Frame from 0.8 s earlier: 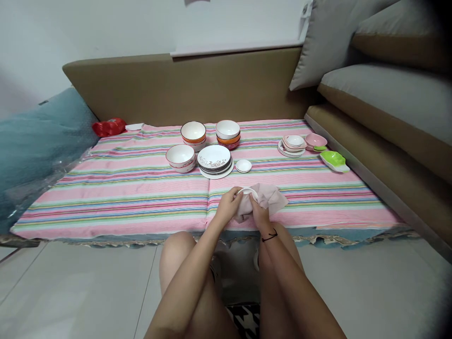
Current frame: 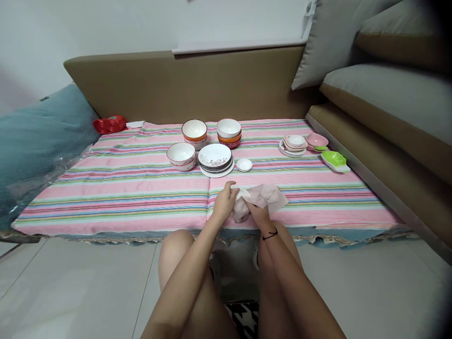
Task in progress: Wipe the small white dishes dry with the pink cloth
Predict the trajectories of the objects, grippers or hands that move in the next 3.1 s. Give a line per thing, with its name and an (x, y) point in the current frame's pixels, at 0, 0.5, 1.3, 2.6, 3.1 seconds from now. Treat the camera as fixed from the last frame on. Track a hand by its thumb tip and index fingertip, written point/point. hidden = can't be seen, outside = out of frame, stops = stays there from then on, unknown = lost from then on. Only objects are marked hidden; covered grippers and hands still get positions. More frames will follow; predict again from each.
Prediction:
left hand: (237, 189)/(237, 184) (243, 192)/(243, 198) (244, 196)/(241, 187) (250, 199)/(253, 202) (232, 186)/(233, 189)

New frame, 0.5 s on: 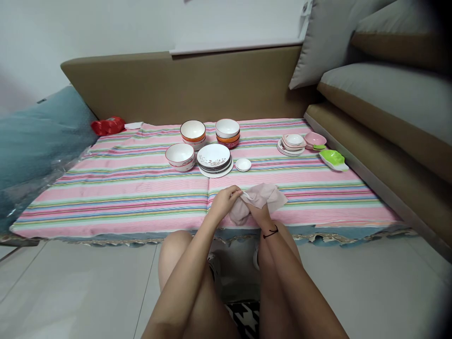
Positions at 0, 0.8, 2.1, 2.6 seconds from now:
left hand: (242, 192)/(242, 197) (243, 195)/(240, 187) (250, 199)/(252, 201) (232, 186)/(233, 189)

